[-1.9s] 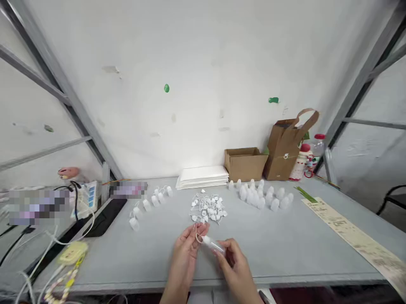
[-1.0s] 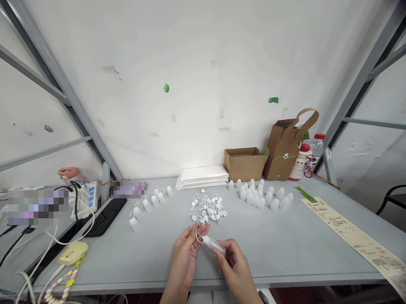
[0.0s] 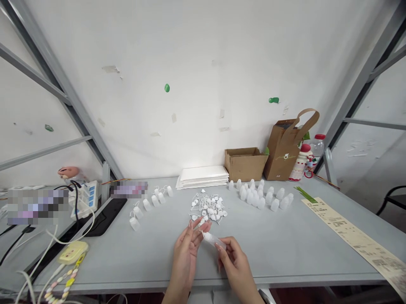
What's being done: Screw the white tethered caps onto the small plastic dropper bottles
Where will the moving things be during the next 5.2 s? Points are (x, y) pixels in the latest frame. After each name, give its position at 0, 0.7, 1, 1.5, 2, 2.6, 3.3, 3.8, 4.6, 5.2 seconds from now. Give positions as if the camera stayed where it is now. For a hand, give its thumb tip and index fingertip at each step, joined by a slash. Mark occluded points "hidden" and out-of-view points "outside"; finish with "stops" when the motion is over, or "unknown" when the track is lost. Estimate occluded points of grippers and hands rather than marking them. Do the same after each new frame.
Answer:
small plastic dropper bottle with white cap: (213, 240) (154, 213) stops
small translucent plastic dropper bottle: (261, 203) (261, 203) (261, 203) (261, 203) (260, 202) (252, 224) (210, 246) (209, 242) (214, 244) (215, 246)
white plastic cap tether: hidden hidden hidden hidden hidden hidden (196, 208) (207, 228) (212, 232) (211, 230)
left hand: (193, 222)/(202, 219) (158, 215)/(158, 211) (158, 213)/(157, 211) (185, 236)/(181, 229) (190, 233)/(189, 227) (191, 219)/(198, 212) (194, 208)/(197, 208) (205, 227)/(209, 227) (212, 235)/(211, 232) (214, 238)/(217, 233)
right hand: (218, 243)/(216, 248) (220, 243)/(211, 238) (219, 243)/(210, 239) (248, 218)/(250, 209) (260, 204)/(264, 204) (250, 223)/(250, 221) (209, 250)/(207, 246) (211, 249)/(206, 241) (211, 248)/(212, 250) (211, 247)/(212, 251)

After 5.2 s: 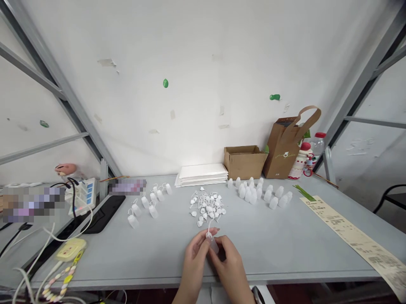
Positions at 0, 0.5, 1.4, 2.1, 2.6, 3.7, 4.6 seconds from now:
white plastic cap tether: (209, 228) (209, 227) (212, 229) (211, 226) (218, 228) (204, 229) (211, 232)

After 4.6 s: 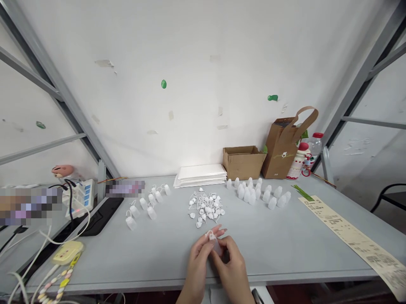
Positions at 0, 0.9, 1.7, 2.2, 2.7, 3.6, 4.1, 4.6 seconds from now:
white plastic cap tether: (209, 233) (204, 231) (205, 228) (205, 228) (204, 231) (207, 226) (209, 225) (210, 223)
left hand: (215, 237)/(220, 229) (217, 238)/(218, 230) (211, 236)/(216, 225) (205, 235)/(213, 227) (211, 237)/(218, 233) (206, 236)/(216, 234) (210, 237)/(218, 239) (206, 233)/(215, 230)
right hand: (212, 246)/(214, 250) (214, 245)/(212, 247) (211, 247)/(209, 243) (209, 247)/(209, 246) (211, 246)/(210, 246) (209, 249)/(210, 250) (209, 250)/(214, 254) (210, 247)/(212, 249)

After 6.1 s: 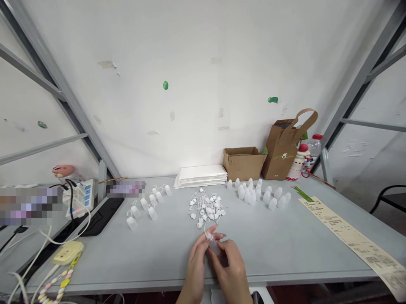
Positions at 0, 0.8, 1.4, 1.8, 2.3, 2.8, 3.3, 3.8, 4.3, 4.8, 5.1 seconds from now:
small translucent plastic dropper bottle: (214, 245) (214, 243) (218, 237) (216, 236) (215, 236) (209, 249) (210, 248) (208, 247) (210, 243) stops
white plastic cap tether: (206, 230) (206, 227) (212, 223) (209, 223) (208, 224) (193, 242) (193, 238) (193, 237) (194, 240) (194, 241) (195, 236)
small white bottle cap: (193, 215) (193, 215) (193, 216) (189, 218) (184, 220) (204, 229) stops
left hand: (207, 238)/(216, 227) (207, 239)/(216, 231) (190, 220)/(195, 210) (188, 219)/(196, 216) (187, 219)/(190, 217) (203, 225)/(207, 220) (203, 228)/(206, 223) (201, 228)/(206, 220) (202, 229)/(204, 227) stops
right hand: (213, 248)/(211, 250) (212, 250)/(213, 251) (215, 243)/(216, 245) (215, 243)/(214, 241) (214, 244)/(213, 241) (212, 251)/(202, 252) (211, 249)/(203, 250) (210, 249)/(202, 250) (211, 247)/(204, 245) (210, 248)/(209, 246) (216, 240)/(205, 243)

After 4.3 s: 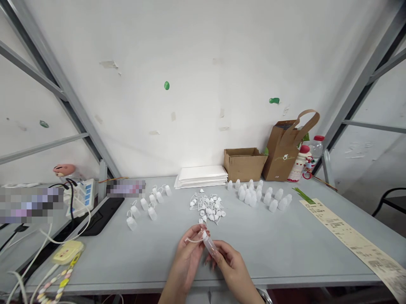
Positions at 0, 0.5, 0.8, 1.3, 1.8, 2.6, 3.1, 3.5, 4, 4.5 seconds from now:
small translucent plastic dropper bottle: (210, 245) (211, 245) (211, 243) (212, 241) (213, 240) (214, 240) (213, 239) (212, 240) (217, 240) (219, 238)
white plastic cap tether: (194, 241) (194, 242) (195, 237) (200, 235) (207, 229) (207, 233) (209, 243) (207, 243) (208, 245) (211, 243)
left hand: (202, 230)/(205, 229) (204, 231)/(205, 232) (203, 230)/(204, 229) (203, 230)/(206, 229) (204, 231)/(204, 228) (203, 230)/(205, 230) (203, 230)/(204, 230) (203, 230)/(204, 230) (211, 241)/(211, 230) (213, 246)/(214, 256)
right hand: (211, 248)/(204, 246) (210, 250)/(209, 247) (216, 241)/(205, 244) (216, 241)/(212, 247) (217, 240)/(213, 243) (216, 243)/(212, 240) (215, 245)/(213, 246) (212, 244)/(211, 244) (223, 239)/(217, 256) (226, 237)/(221, 251)

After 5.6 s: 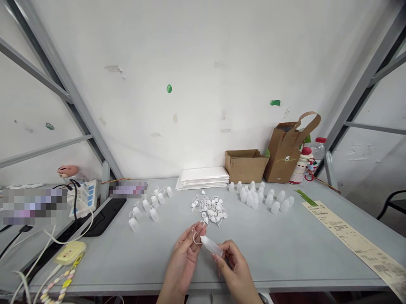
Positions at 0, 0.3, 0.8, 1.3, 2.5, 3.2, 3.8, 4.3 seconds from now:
small translucent plastic dropper bottle: (213, 247) (213, 247) (212, 247) (211, 247) (143, 230) (143, 229) (142, 224) (143, 224)
white plastic cap tether: (195, 240) (194, 240) (194, 240) (199, 242) (144, 224) (145, 221) (144, 215) (143, 214)
small white bottle cap: (204, 240) (204, 239) (203, 240) (203, 240) (142, 229) (142, 226) (140, 221) (140, 220)
left hand: (196, 231)/(197, 224) (196, 231)/(197, 224) (196, 229)/(198, 226) (201, 230)/(202, 228) (146, 231)/(145, 229) (150, 231)/(143, 236) (147, 227)/(144, 236) (172, 229)/(168, 243)
right hand: (214, 252)/(215, 256) (215, 252)/(216, 257) (214, 253)/(215, 257) (214, 252)/(216, 258) (216, 248)/(208, 246) (216, 248)/(209, 247) (215, 248)/(209, 248) (247, 215)/(249, 210)

